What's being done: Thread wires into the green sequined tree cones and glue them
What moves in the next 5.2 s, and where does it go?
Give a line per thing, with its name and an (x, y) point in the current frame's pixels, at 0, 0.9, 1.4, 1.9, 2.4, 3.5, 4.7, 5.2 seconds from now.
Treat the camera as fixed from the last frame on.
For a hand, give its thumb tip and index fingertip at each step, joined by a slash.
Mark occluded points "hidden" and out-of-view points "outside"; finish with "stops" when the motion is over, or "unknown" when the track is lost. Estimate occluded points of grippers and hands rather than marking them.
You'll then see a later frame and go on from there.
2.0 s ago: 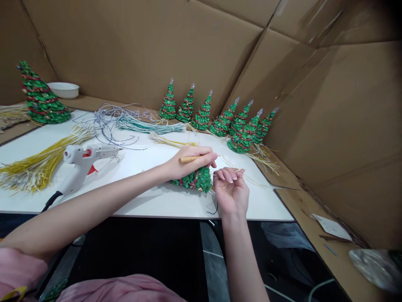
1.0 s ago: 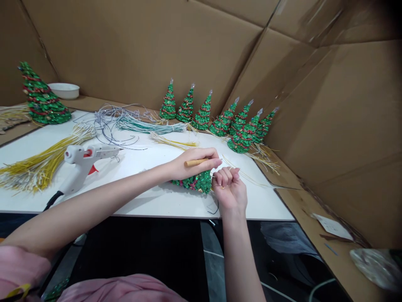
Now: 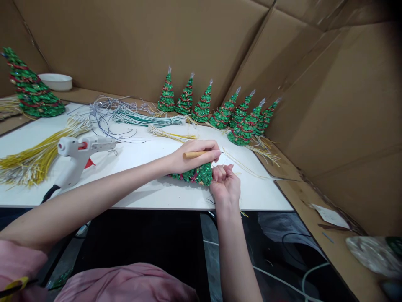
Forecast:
green sequined tree cone: (193, 174) (187, 170) (186, 173) (187, 175) (185, 173) (184, 168) (182, 164) (182, 162)
wooden-handled awl: (197, 154) (197, 147) (193, 153) (192, 156) (190, 154) (181, 143) (177, 145) (172, 142)
bunch of thin colored wires: (216, 183) (215, 181) (215, 181) (215, 182) (223, 187) (225, 191) (216, 184) (215, 181)
left hand: (222, 153)/(214, 161) (208, 168)/(216, 164) (208, 168)/(218, 162) (209, 167)/(215, 161) (205, 178)/(212, 160) (202, 148)/(207, 145) (199, 144)/(197, 152) (196, 137)/(201, 146)
right hand: (228, 163)/(231, 174) (229, 161)/(229, 172) (228, 161)/(228, 174) (226, 165)/(228, 174) (241, 153)/(236, 170) (204, 176)/(202, 141) (201, 163)/(200, 166) (205, 158)/(202, 160)

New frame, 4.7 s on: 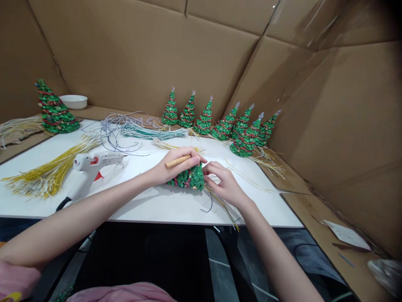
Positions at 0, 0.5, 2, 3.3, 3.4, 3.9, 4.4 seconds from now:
wooden-handled awl: (180, 160) (176, 158) (182, 141) (182, 147) (181, 147) (180, 148) (176, 154)
bunch of thin colored wires: (219, 199) (217, 196) (222, 180) stops
left hand: (200, 159)/(199, 167) (197, 153)/(203, 161) (201, 146)/(205, 162) (197, 164)/(193, 163) (197, 164)/(193, 163) (195, 164)/(192, 165) (194, 166)/(192, 169)
right hand: (204, 177)/(203, 180) (207, 172)/(204, 173) (191, 176)/(187, 162) (189, 181)/(189, 156) stops

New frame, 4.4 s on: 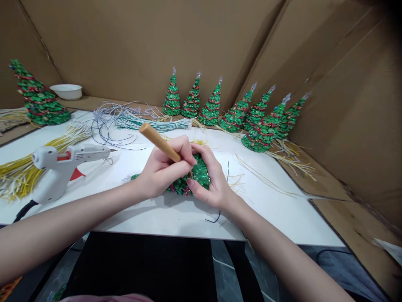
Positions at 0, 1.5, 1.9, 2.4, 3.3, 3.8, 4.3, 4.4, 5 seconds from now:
wooden-handled awl: (166, 148) (165, 147) (166, 146) (167, 147) (137, 126) (153, 172) (161, 177) (163, 178) (157, 174)
left hand: (192, 164)/(188, 169) (191, 165)/(187, 169) (194, 166)/(189, 168) (194, 168)/(188, 169) (184, 141)/(174, 140) (192, 164)/(181, 167) (196, 175)/(178, 168) (196, 176)/(178, 169) (188, 171)/(173, 163)
right hand: (186, 182)/(186, 148) (188, 183)/(185, 147) (188, 183)/(186, 146) (188, 182)/(186, 146) (210, 164)/(206, 174) (227, 143)/(217, 147) (201, 146)/(191, 155) (201, 147)/(191, 156) (209, 144)/(199, 147)

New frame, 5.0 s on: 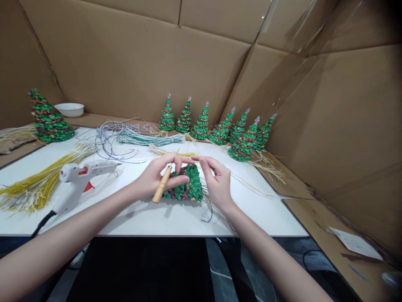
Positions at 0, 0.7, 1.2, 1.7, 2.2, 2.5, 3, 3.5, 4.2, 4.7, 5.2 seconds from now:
green sequined tree cone: (184, 185) (178, 184) (178, 185) (178, 184) (179, 185) (180, 185) (180, 185) (180, 187) (178, 186) (177, 184) (175, 183)
wooden-handled awl: (163, 182) (140, 171) (157, 160) (155, 162) (158, 166) (160, 166) (161, 164) (171, 159) (167, 156) (159, 154) (146, 152)
left hand: (187, 179)/(175, 174) (172, 163)/(178, 176) (186, 168)/(190, 183) (186, 159)/(187, 183) (182, 175)/(180, 176) (183, 176)/(181, 178) (184, 175)/(182, 178) (190, 174)/(182, 177) (184, 176)/(182, 175) (180, 170)/(179, 168) (168, 164)/(164, 161)
right hand: (201, 158)/(194, 160) (204, 153)/(200, 145) (183, 195)/(179, 167) (183, 194)/(180, 168) (183, 194)/(180, 168) (183, 194)/(180, 169) (182, 194)/(180, 169) (183, 194)/(181, 172) (183, 195)/(181, 162) (184, 195)/(184, 165) (224, 151)/(221, 154)

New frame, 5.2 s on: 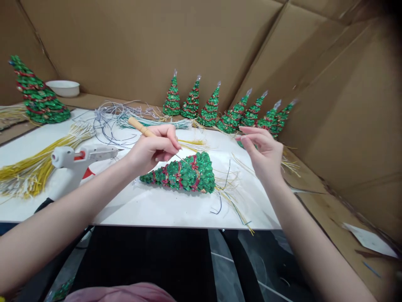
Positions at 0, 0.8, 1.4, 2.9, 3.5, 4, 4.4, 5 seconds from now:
green sequined tree cone: (185, 174) (182, 174) (181, 181) (185, 192) (187, 181) (187, 188) (188, 190) (190, 194)
wooden-handled awl: (151, 136) (143, 141) (143, 148) (135, 176) (148, 180) (144, 186) (143, 193) (138, 202)
left hand: (177, 151)/(172, 147) (173, 154)/(169, 150) (175, 149)/(170, 147) (165, 166)/(152, 176) (169, 185)/(153, 175) (168, 196)/(153, 181) (165, 200)/(151, 187) (165, 205)/(146, 194)
right hand: (240, 138)/(236, 142) (197, 189)/(197, 149) (196, 205)/(199, 162) (206, 211)/(204, 164) (207, 213)/(208, 155) (209, 208)/(208, 163) (210, 217)/(211, 173) (212, 218)/(209, 166)

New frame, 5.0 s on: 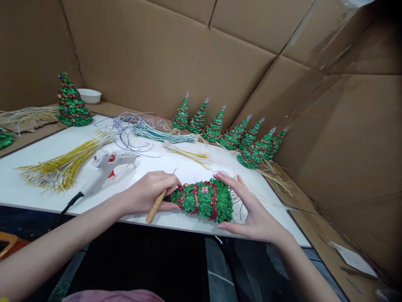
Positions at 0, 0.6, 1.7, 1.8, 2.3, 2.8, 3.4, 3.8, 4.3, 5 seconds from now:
green sequined tree cone: (203, 199) (204, 202) (205, 205) (205, 205) (205, 201) (210, 201) (210, 203) (208, 201) (210, 198) (208, 197)
wooden-handled awl: (158, 202) (163, 207) (166, 202) (166, 202) (166, 200) (185, 181) (203, 180) (193, 179) (206, 167) (206, 163)
left hand: (180, 206)/(165, 196) (180, 207)/(169, 201) (183, 212)/(172, 195) (183, 212)/(172, 196) (183, 202)/(173, 193) (207, 188)/(206, 185) (216, 191)/(215, 191) (234, 177)/(222, 194) (246, 148)/(214, 183) (252, 156)/(213, 186)
right hand: (218, 223)/(218, 177) (216, 226)/(218, 194) (217, 236)/(229, 190) (217, 235)/(227, 190) (219, 229)/(222, 188) (218, 218)/(218, 182) (213, 208)/(214, 182) (207, 200)/(212, 184) (203, 198)/(209, 184) (203, 198)/(209, 185)

